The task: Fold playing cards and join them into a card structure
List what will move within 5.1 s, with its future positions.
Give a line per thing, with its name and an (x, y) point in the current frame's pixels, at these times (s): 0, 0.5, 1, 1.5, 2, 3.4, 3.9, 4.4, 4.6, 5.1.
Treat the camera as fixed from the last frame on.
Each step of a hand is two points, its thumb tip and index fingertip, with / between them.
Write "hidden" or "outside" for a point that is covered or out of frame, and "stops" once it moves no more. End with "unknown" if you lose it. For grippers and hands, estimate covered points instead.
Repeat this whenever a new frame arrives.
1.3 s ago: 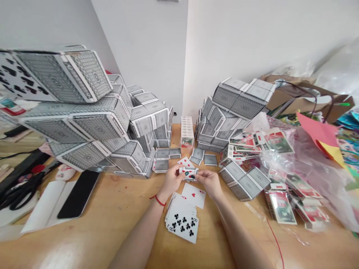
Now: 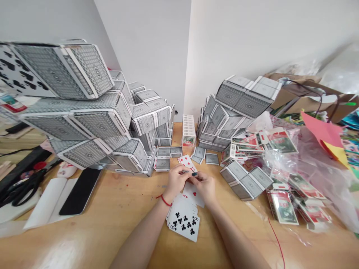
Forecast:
folded gray-backed playing card unit: (191, 173) (189, 173) (189, 173) (191, 165) (190, 171) (186, 181) (187, 175) (190, 177) (190, 175) (190, 170)
left hand: (191, 173)/(192, 173) (191, 169)/(191, 169) (191, 169)/(191, 168) (191, 171)/(188, 161) (189, 173)/(189, 177) (182, 173)/(187, 177) (186, 168)/(189, 168) (191, 172)/(194, 170) (190, 171)/(193, 171) (183, 167)/(187, 170)
right hand: (190, 176)/(191, 180) (192, 173)/(190, 181) (191, 178)/(190, 182) (198, 171)/(195, 174) (198, 169)/(195, 166) (193, 173)/(186, 176) (191, 174)/(187, 173) (192, 175)/(187, 175) (191, 174)/(186, 174) (188, 174)/(189, 171)

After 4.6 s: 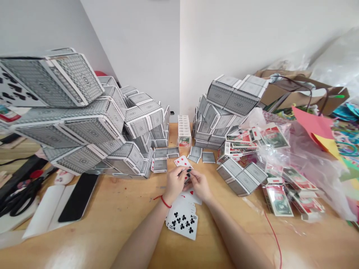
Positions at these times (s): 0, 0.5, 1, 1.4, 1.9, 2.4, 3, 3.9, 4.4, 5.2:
folded gray-backed playing card unit: (187, 175) (187, 169) (191, 170) (191, 170) (192, 174) (191, 171) (195, 170) (192, 172) (191, 173) (192, 176)
left hand: (186, 171)/(190, 171) (180, 167)/(184, 170) (184, 170)/(186, 163) (184, 170)/(185, 159) (185, 172)/(191, 166) (178, 168)/(178, 163) (192, 181)/(192, 179) (188, 181)/(190, 183) (188, 180)/(189, 182) (191, 183)/(197, 180)
right hand: (188, 174)/(183, 174) (184, 174)/(185, 171) (192, 170)/(190, 166) (197, 174)/(192, 169) (195, 172)/(190, 167) (199, 167)/(189, 171) (200, 168)/(197, 162) (195, 171)/(193, 164) (193, 172)/(191, 166) (194, 174)/(193, 169)

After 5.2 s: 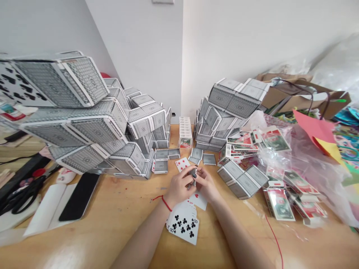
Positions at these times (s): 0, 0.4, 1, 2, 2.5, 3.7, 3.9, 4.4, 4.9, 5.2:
folded gray-backed playing card unit: (193, 177) (195, 171) (192, 169) (191, 172) (191, 172) (190, 170) (192, 171) (188, 175) (204, 161) (197, 155)
left hand: (192, 185)/(197, 181) (190, 179)/(191, 180) (190, 179)/(190, 163) (188, 178)/(190, 164) (188, 179)/(190, 164) (185, 176)/(190, 164) (189, 179)/(194, 165) (186, 172)/(187, 175) (188, 176)/(185, 165) (189, 177)/(188, 168)
right hand: (194, 176)/(194, 171) (194, 177)/(201, 165) (195, 179)/(195, 162) (196, 173)/(191, 171) (195, 172)/(191, 175) (192, 180)/(188, 168) (196, 174)/(191, 175) (193, 175)/(191, 176) (210, 166)/(209, 164) (202, 168)/(202, 170)

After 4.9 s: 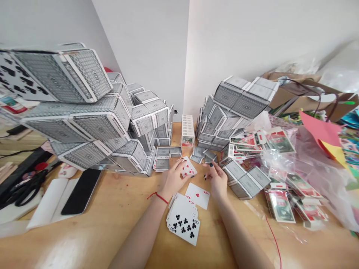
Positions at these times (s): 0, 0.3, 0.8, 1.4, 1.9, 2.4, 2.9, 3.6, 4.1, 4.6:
folded gray-backed playing card unit: (206, 161) (200, 155) stops
eight of diamonds card: (188, 167) (187, 167) (192, 162) (204, 161) (197, 167) (197, 170) (194, 172) (193, 175) stops
red diamond playing card: hidden (182, 162) (182, 162) (189, 168) (192, 164) (191, 167) (186, 168) (184, 173) stops
left hand: (189, 175)/(187, 163) (191, 176)/(189, 166) (192, 178)/(196, 174) (189, 174)/(193, 170) (187, 176)/(196, 174) (187, 177)/(193, 173) (186, 169)/(185, 164) (187, 171)/(182, 178) (187, 170)/(182, 180) (186, 170)/(184, 176)
right hand: (211, 165)/(211, 163) (204, 167)/(204, 169) (200, 169)/(198, 173) (211, 167)/(210, 168) (206, 169)/(203, 166) (205, 170)/(202, 168) (202, 172)/(199, 173) (201, 174)/(197, 172) stops

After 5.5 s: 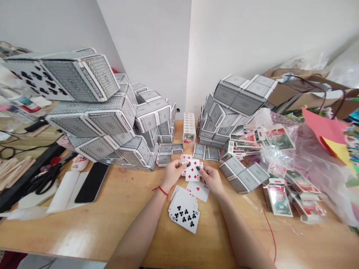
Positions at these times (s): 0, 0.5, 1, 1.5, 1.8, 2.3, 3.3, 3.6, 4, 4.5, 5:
red diamond playing card: (185, 168) (184, 168) (185, 168) (185, 167) (188, 165) (187, 167) (201, 169) (200, 169) (198, 169) (200, 166) (199, 165)
left hand: (188, 165)/(186, 168) (187, 165)/(185, 169) (188, 165)/(185, 170) (186, 164)/(185, 170) (187, 167)/(190, 168) (191, 168)/(192, 168) (189, 165)/(187, 174) (189, 165)/(186, 177) (187, 164)/(184, 176) stops
right hand: (199, 169)/(199, 175) (198, 169)/(199, 176) (198, 169)/(201, 176) (199, 168)/(200, 175) (202, 167)/(202, 173) (200, 168)/(200, 174) (197, 170)/(196, 172) (196, 171)/(197, 175) (197, 170)/(196, 175) (200, 168)/(198, 173) (200, 167)/(195, 168)

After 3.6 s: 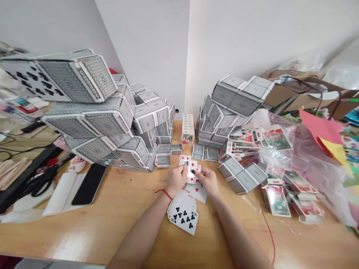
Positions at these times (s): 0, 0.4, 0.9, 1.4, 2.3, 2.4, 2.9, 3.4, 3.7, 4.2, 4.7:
eight of diamonds card: (192, 172) (189, 170) (190, 168) (190, 167) (191, 168) (192, 168) (193, 169) (195, 169) (194, 168) (193, 167) (191, 164)
left hand: (188, 166)/(184, 178) (185, 165)/(182, 177) (187, 167)/(183, 177) (186, 167)/(183, 176) (185, 169)/(189, 167) (187, 170)/(191, 168) (187, 170)/(191, 169) (190, 172)/(193, 174) (188, 170)/(189, 174) (190, 172)/(189, 179) (185, 168)/(185, 174)
right hand: (194, 172)/(196, 176) (196, 171)/(195, 176) (198, 169)/(197, 174) (198, 168)/(193, 169) (195, 170)/(195, 173) (196, 170)/(195, 174) (198, 169)/(197, 164) (201, 167)/(198, 168) (199, 167)/(196, 167) (196, 170)/(195, 170) (199, 167)/(194, 168)

